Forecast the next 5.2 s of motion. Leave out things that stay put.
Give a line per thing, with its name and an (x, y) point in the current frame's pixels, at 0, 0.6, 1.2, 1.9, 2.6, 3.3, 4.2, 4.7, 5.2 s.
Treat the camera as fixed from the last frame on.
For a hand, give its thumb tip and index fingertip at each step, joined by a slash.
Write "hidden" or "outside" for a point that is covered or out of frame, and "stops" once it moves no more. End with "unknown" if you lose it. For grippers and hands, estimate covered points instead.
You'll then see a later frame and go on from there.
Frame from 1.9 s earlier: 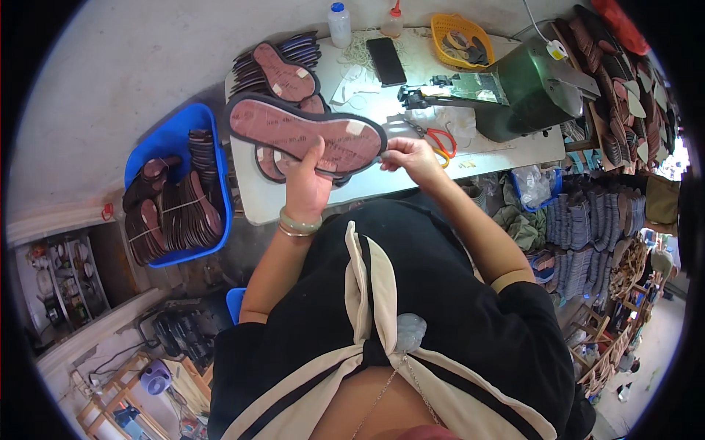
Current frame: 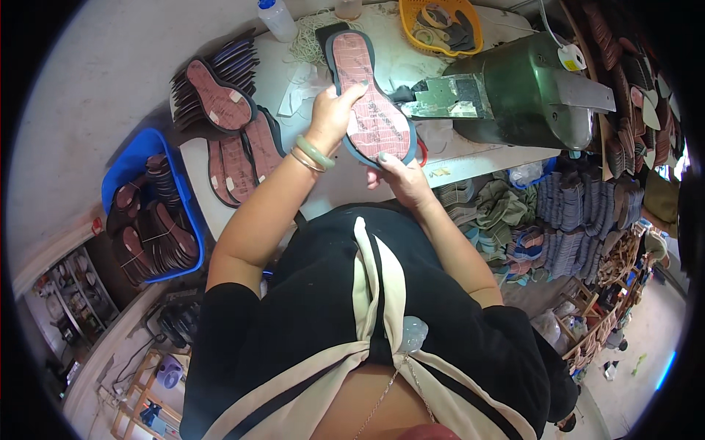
pink insole with dark brown edging: (369, 102) (335, 100) (357, 133) (364, 156) (382, 125) (354, 92) (344, 162) (392, 148) (380, 115)
left hand: (363, 86)/(366, 87) (363, 100)/(365, 88) (348, 111)/(349, 91) (365, 106)/(345, 83) (358, 79)/(323, 82) (376, 95)/(374, 81) (372, 109)/(363, 86) (378, 92)/(355, 70) (361, 63)/(344, 49)
right hand: (384, 154)/(372, 152) (380, 120)/(369, 134) (380, 119)/(372, 129) (392, 145)/(377, 146) (398, 181)/(382, 188) (380, 120)/(364, 131) (385, 142)/(370, 150) (412, 168)/(405, 153) (407, 131)/(400, 124)

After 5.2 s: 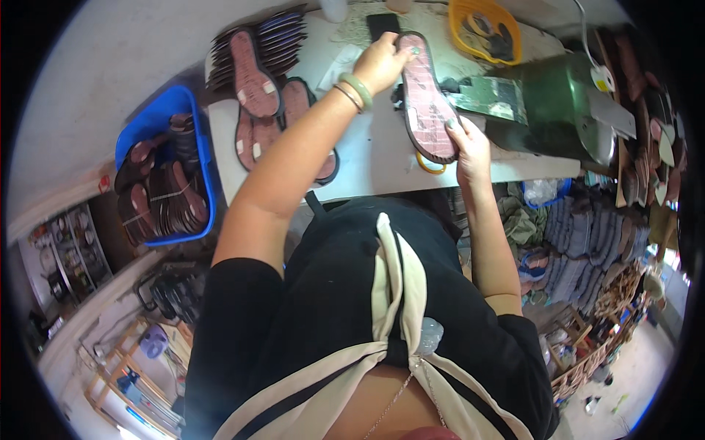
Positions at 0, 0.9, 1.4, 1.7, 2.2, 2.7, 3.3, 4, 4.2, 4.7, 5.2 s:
pink insole with dark brown edging: (425, 101) (405, 139) stops
pink insole with dark brown edging: (253, 76) (282, 97) (337, 104) (393, 120) (396, 113) (424, 94) (405, 82) (382, 105) (386, 115) (405, 134) (424, 124)
left hand: (410, 53)/(394, 37) (306, 126)/(300, 116) (342, 119)/(342, 101) (388, 134)/(396, 122) (393, 120)/(399, 114) (417, 86)/(413, 81) (418, 98)/(422, 71) (405, 90)/(400, 78) (405, 92)/(399, 79) (412, 92)/(394, 68) (413, 78)/(381, 70)
right hand: (448, 122)/(441, 116) (319, 131)/(321, 128) (415, 135)/(404, 125) (400, 142)/(398, 136) (398, 137)/(413, 111) (447, 121)/(454, 103) (421, 120)/(411, 127) (433, 101)/(422, 117) (434, 103)/(425, 114) (418, 147)/(402, 146) (445, 164)/(429, 157)

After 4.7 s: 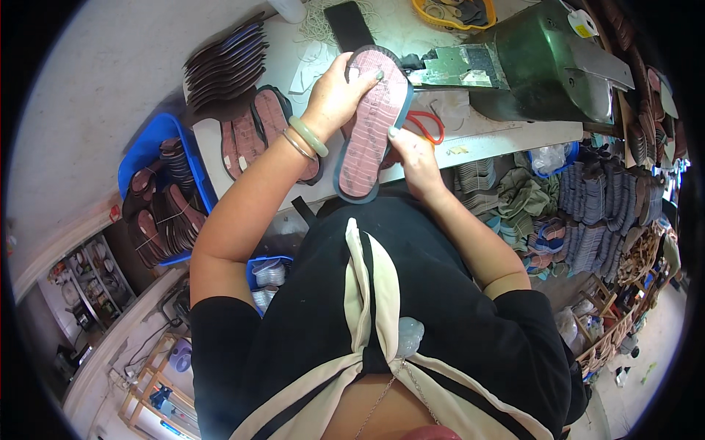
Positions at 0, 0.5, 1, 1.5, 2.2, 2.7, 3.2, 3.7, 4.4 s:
pink insole with dark brown edging: (370, 123) (387, 110) (389, 92) (373, 68) (350, 70) (334, 120) (359, 137) (351, 148) (305, 182)
left hand: (376, 77)/(356, 57) (374, 63)/(342, 63) (360, 46)/(331, 56) (388, 79)/(388, 45) (373, 68)/(365, 54) (378, 87)/(378, 65) (381, 87)/(372, 65) (369, 99)/(368, 81) (286, 146)/(328, 122)
right hand: (392, 133)/(376, 135) (426, 147)/(409, 141) (418, 138)/(402, 145) (403, 101)/(388, 115) (398, 82)/(389, 103) (411, 89)/(401, 107) (359, 156)/(353, 145) (353, 175)/(344, 169) (353, 174)/(347, 155)

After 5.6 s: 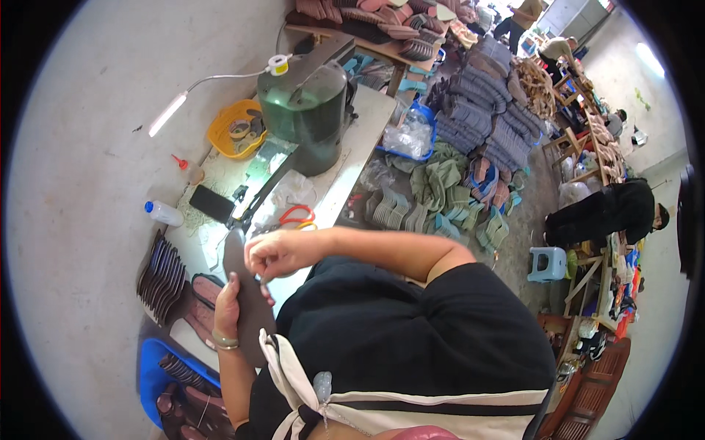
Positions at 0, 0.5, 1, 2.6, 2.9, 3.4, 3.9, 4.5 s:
pink insole with dark brown edging: (248, 299) (233, 306) (224, 288) stops
left hand: (227, 271)/(255, 275) (222, 289)/(208, 287) (267, 274)/(259, 274) (257, 224)/(257, 225) (255, 226)/(253, 226) (261, 237)/(261, 238) (250, 225)/(249, 224) (249, 217)/(246, 216)
right hand: (267, 280)/(269, 273) (272, 270)/(269, 272) (256, 272)/(259, 268) (257, 216)/(257, 217) (257, 219)/(255, 218) (264, 230)/(260, 228) (264, 219)/(260, 218) (262, 208)/(259, 206)

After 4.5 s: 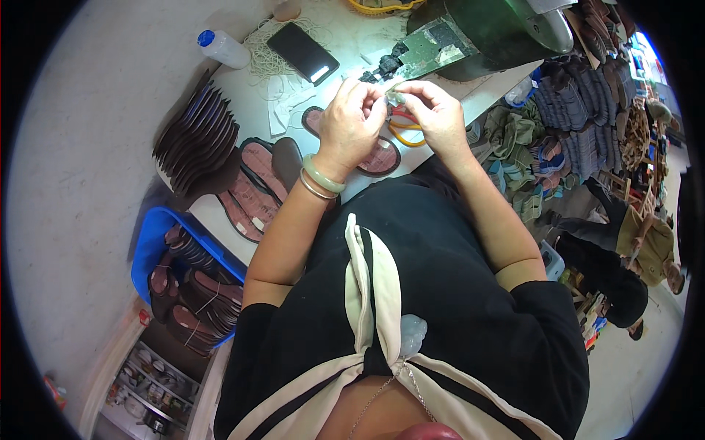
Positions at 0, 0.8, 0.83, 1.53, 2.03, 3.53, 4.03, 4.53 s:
left hand: (384, 103)/(379, 99) (384, 84)/(374, 83) (384, 83)/(374, 82) (384, 83)/(372, 81) (373, 79)/(361, 79) (393, 82)/(357, 74) (394, 78)/(357, 67) (357, 111)/(342, 104)
right hand: (403, 98)/(398, 91) (396, 82)/(402, 74) (396, 82)/(401, 73) (396, 79)/(400, 68) (388, 79)/(402, 66) (414, 104)/(404, 86) (418, 111)/(409, 97) (417, 101)/(411, 93)

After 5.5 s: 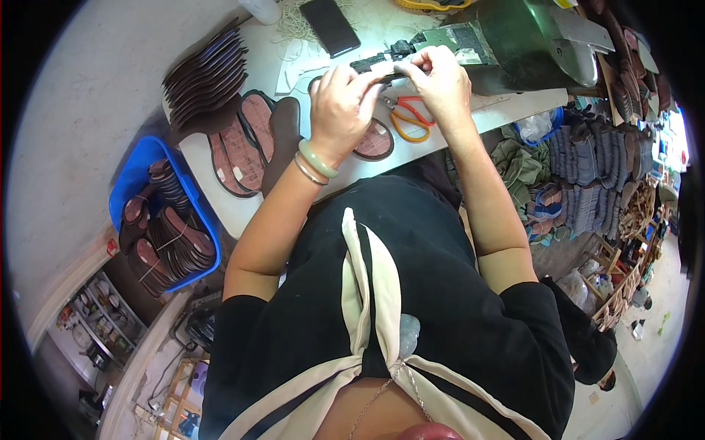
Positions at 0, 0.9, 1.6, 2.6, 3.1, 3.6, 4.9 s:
pink insole with dark brown edging: (282, 145) (294, 148) (258, 213) (287, 206) (300, 185) (306, 173) (322, 119)
left hand: (375, 89)/(378, 79) (307, 153)/(290, 143) (231, 166)/(217, 155) (260, 146)/(243, 138) (286, 120)/(273, 123) (319, 117)/(310, 93) (364, 73)/(361, 55)
right hand: (406, 65)/(417, 65) (332, 138)/(337, 115) (254, 152)/(255, 144) (281, 140)/(274, 130) (309, 125)/(304, 115) (334, 101)/(327, 81) (387, 77)/(388, 94)

